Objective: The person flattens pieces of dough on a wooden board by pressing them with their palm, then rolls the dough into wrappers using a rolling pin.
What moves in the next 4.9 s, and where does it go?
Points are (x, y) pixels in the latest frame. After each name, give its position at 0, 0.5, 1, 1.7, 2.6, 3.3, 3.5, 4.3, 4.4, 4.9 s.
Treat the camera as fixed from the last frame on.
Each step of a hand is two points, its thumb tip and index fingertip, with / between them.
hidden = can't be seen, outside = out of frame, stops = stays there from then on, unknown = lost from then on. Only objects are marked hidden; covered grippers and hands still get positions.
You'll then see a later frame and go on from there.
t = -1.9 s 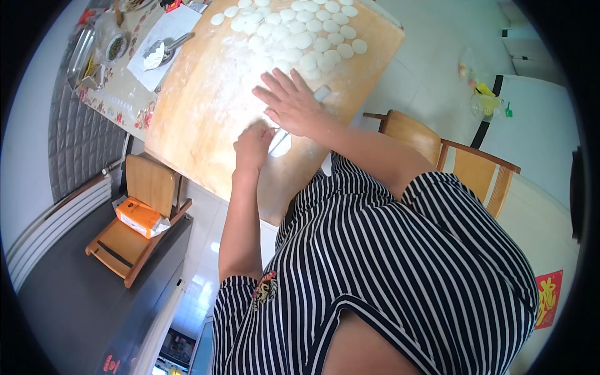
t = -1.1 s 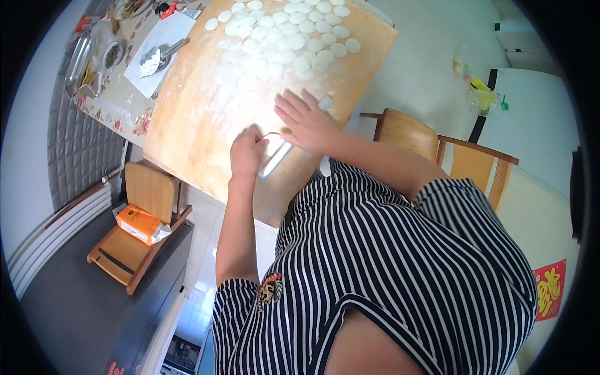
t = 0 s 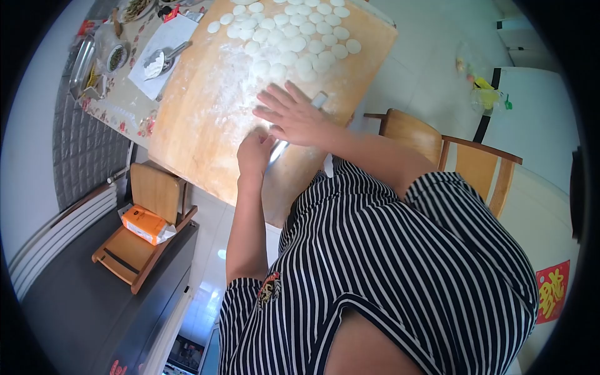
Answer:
metal rolling pin: (294, 132) (303, 144) (311, 149) (311, 150) (292, 137) (288, 137) (306, 151) (306, 152) (294, 146) (306, 155)
round white dough piece: (279, 147) (280, 149) (279, 151) (278, 152) (274, 150) (274, 156) (269, 156) (270, 160) (269, 162) (264, 163)
left hand: (273, 137)/(264, 139) (270, 149)/(263, 152) (268, 154)/(265, 156) (267, 149)/(262, 155) (267, 141)/(258, 144) (269, 144)/(259, 144) (259, 153)/(253, 154) (262, 164)/(255, 169) (262, 155)/(254, 160) (251, 163)/(250, 169)
right hand: (271, 132)/(255, 110) (295, 148)/(284, 124) (312, 159)/(302, 133) (312, 159)/(300, 133) (272, 116)/(263, 94) (261, 121)/(248, 103) (301, 152)/(287, 130) (302, 159)/(290, 133) (280, 146)/(266, 122) (305, 167)/(291, 139)

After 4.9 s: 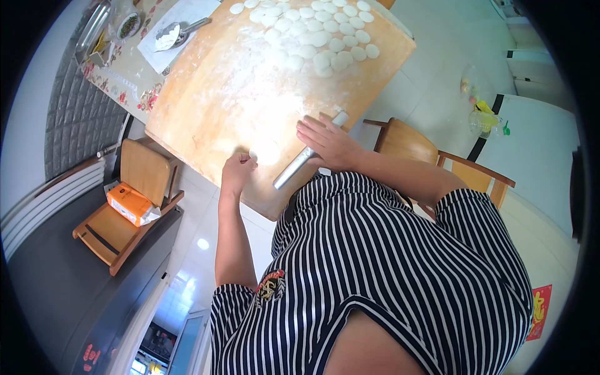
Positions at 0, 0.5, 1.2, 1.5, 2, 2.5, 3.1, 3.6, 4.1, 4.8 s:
metal rolling pin: (311, 150) (308, 149) (304, 150) (303, 149) (307, 144) (312, 141) (316, 141) (315, 140) (314, 140) (303, 125)
round white dough piece: (266, 153) (264, 156) (257, 144) (180, 100) (174, 98) stops
round white dough piece: hidden hidden hidden hidden (271, 61) (295, 109) (290, 102) (281, 117) (277, 107) (300, 133)
left hand: (253, 152)/(250, 157) (252, 149)/(247, 154) (251, 144)/(246, 148) (166, 117)/(162, 120) (283, 52)/(268, 56) (296, 106)/(296, 102) (287, 98)/(282, 96) (280, 113)/(275, 112) (280, 99)/(274, 100) (291, 121)/(292, 117)
right hand: (309, 162)/(299, 132) (304, 160)/(290, 131) (303, 161)/(287, 139) (301, 160)/(285, 136) (299, 150)/(288, 128) (313, 130)/(305, 116) (322, 128)/(313, 107) (320, 123)/(312, 102) (319, 124)/(311, 102) (291, 99)/(280, 76)

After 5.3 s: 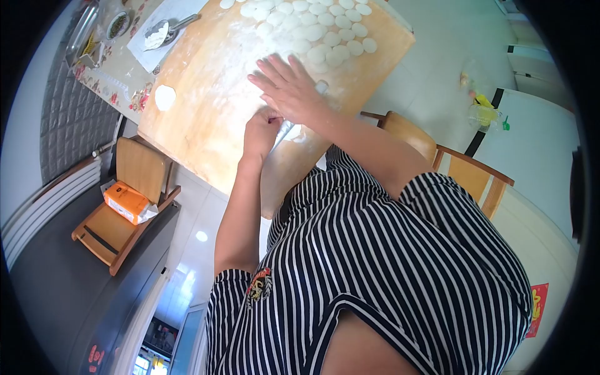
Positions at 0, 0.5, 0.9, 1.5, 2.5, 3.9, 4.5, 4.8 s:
metal rolling pin: (293, 121) (299, 132) (312, 143) (311, 142) (291, 120) (306, 143) (308, 147) (290, 130)
round white dough piece: (292, 130) (287, 130) (285, 128) (285, 130) (282, 134) (277, 136) stops
left hand: (279, 120)/(278, 115) (279, 124)/(276, 122) (273, 127)/(267, 122) (272, 130)/(267, 128) (272, 123)/(265, 122) (269, 132)/(258, 130) (267, 137)/(262, 135) (271, 129)/(263, 129)
right hand: (266, 96)/(254, 72) (286, 115)/(280, 90) (315, 130)/(308, 107) (313, 133)/(311, 108) (262, 95)/(250, 76) (304, 137)/(300, 110) (307, 149)/(299, 121) (267, 117)/(258, 90)

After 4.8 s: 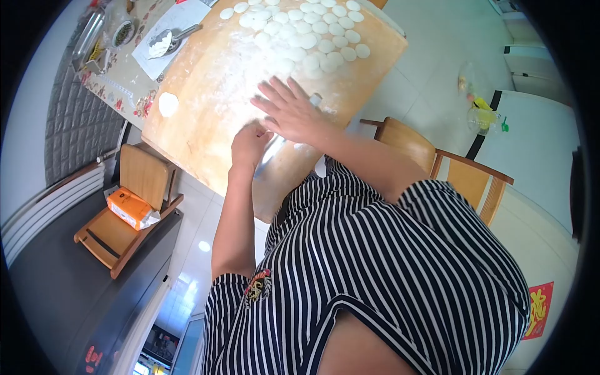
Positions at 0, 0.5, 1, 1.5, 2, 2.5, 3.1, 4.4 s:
metal rolling pin: (287, 134) (295, 145) (304, 152) (299, 150) (288, 143) (282, 134) (282, 136) (280, 141)
round white dough piece: (276, 142) (276, 148) (272, 147) (269, 149) (269, 149) (271, 151) (269, 151) (264, 155)
left hand: (269, 134)/(262, 134) (266, 146)/(259, 147) (261, 152)/(257, 152) (261, 148)/(254, 147) (262, 142)/(254, 142) (263, 139)/(254, 139) (262, 143)/(254, 143) (257, 144)/(247, 144)
right hand: (264, 122)/(256, 96) (286, 141)/(277, 114) (307, 157)/(301, 128) (300, 153)/(291, 126) (275, 133)/(268, 105) (258, 122)/(249, 96) (261, 130)/(254, 103) (262, 134)/(253, 108)

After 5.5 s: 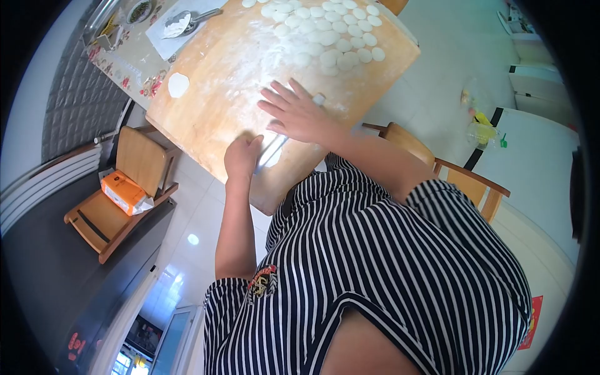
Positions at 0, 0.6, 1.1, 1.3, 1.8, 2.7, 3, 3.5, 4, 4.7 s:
metal rolling pin: (288, 133) (287, 135) (300, 149) (282, 136) (295, 144) (320, 133) (328, 128) (317, 119) (310, 110) (315, 124)
round white dough piece: (268, 151) (269, 150) (263, 154) (264, 154) (201, 77) (197, 63) stops
round white dough piece: hidden hidden hidden hidden hidden (298, 62) (305, 109) (303, 120) (303, 127) (298, 128)
left hand: (260, 144)/(251, 153) (258, 144)/(251, 151) (250, 156)/(250, 165) (253, 147)/(245, 157) (188, 80)/(184, 80) (303, 61)/(294, 57) (306, 109)/(301, 108) (298, 112)/(295, 109) (293, 113)/(288, 113) (294, 123)/(287, 120)
right hand: (271, 129)/(263, 101) (273, 135)/(261, 109) (303, 158)/(289, 137) (265, 134)/(252, 110) (296, 154)/(280, 130) (319, 124)/(311, 112) (330, 111)/(320, 95) (304, 98)/(297, 75) (281, 89)/(274, 68) (304, 109)/(298, 86)

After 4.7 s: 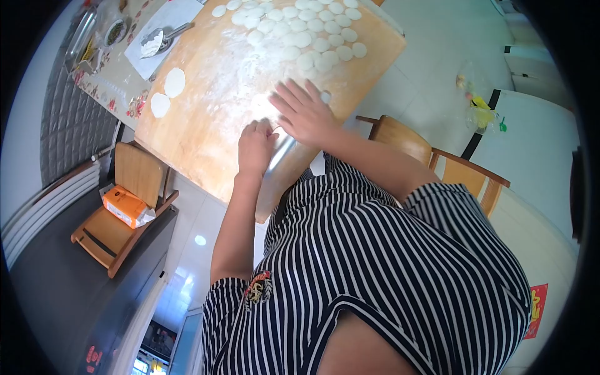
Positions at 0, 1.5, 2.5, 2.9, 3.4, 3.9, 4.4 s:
metal rolling pin: (295, 134) (294, 139) (302, 149) (281, 137) (280, 130) (284, 138) (294, 146)
round white dough piece: (280, 138) (273, 145) (267, 148) (268, 147) (269, 148) (268, 149) (266, 154)
left hand: (275, 133)/(269, 131) (262, 142)/(257, 147) (255, 146)/(251, 144) (258, 140)/(250, 139) (261, 138)/(252, 140) (259, 143)/(250, 143) (257, 154)/(251, 156)
right hand: (283, 120)/(274, 97) (279, 131)/(270, 107) (297, 152)/(288, 126) (261, 118)/(256, 93) (254, 112)/(247, 87) (266, 129)/(258, 103) (285, 147)/(278, 119)

